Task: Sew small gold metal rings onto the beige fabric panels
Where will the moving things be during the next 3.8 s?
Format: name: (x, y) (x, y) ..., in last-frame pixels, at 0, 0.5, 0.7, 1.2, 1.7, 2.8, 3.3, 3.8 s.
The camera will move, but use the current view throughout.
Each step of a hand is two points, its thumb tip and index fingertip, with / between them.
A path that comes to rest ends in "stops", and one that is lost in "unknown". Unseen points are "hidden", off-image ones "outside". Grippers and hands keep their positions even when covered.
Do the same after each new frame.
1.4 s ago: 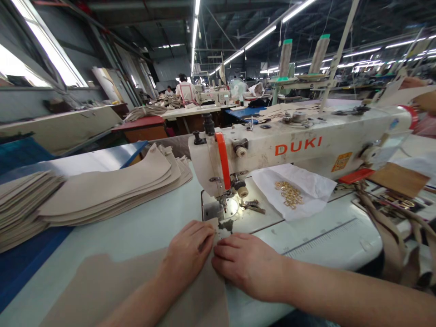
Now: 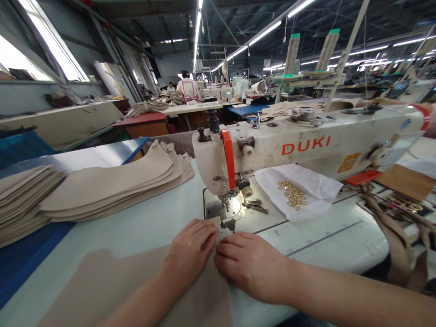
beige fabric panel: (147, 291) (142, 299) (141, 301) (165, 261) (172, 247) (163, 259) (166, 252) (167, 253)
left hand: (215, 232)/(219, 238) (214, 235)/(220, 237) (211, 237)/(219, 237) (223, 216)/(229, 218) (224, 208)/(228, 210) (221, 219)/(227, 211) (223, 216)/(226, 209) (222, 215)/(226, 208)
right hand: (221, 273)/(221, 268) (222, 254)/(219, 249) (222, 254)/(219, 250) (231, 234)/(231, 230) (233, 223)/(230, 222) (233, 235)/(234, 233) (232, 230)/(233, 230) (232, 231)/(232, 229)

